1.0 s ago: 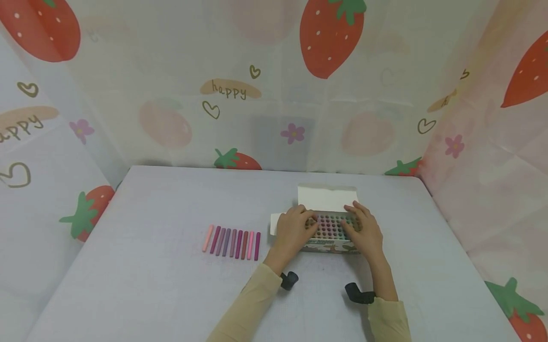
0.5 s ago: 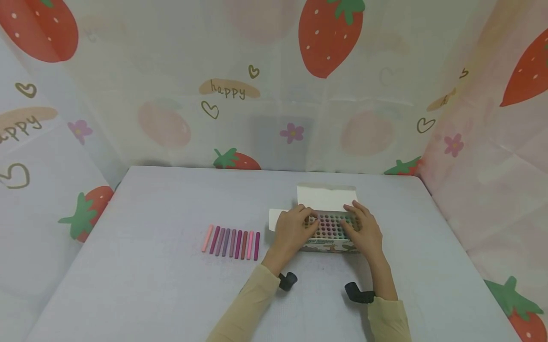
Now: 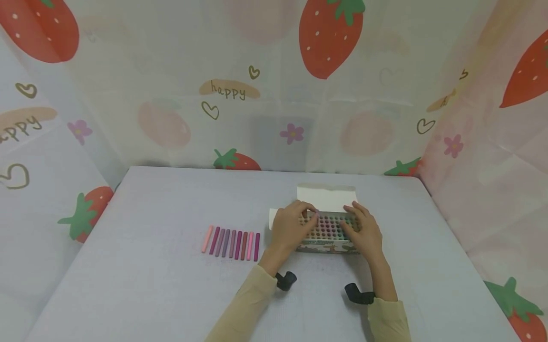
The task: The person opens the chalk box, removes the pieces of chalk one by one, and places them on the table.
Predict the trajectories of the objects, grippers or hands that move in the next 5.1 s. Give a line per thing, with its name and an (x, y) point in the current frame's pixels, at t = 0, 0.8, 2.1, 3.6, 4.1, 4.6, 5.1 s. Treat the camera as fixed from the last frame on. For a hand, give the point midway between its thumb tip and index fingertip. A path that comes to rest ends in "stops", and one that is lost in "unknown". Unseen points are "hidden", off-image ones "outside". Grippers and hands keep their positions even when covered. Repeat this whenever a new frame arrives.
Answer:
purple chalk stick: (317, 215) (296, 217) (251, 215) (195, 241) (199, 238) stops
left hand: (310, 210) (289, 206) (247, 206) (196, 224) (202, 222) stops

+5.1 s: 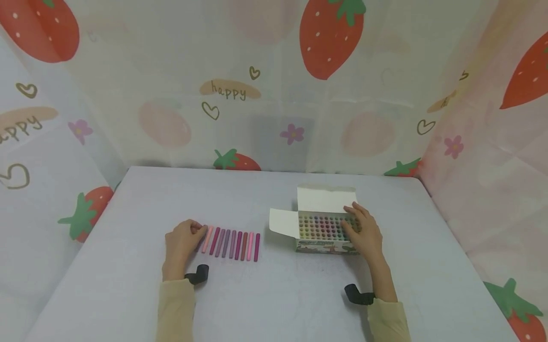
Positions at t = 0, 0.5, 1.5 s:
left hand: (205, 223) (202, 222) (209, 210)

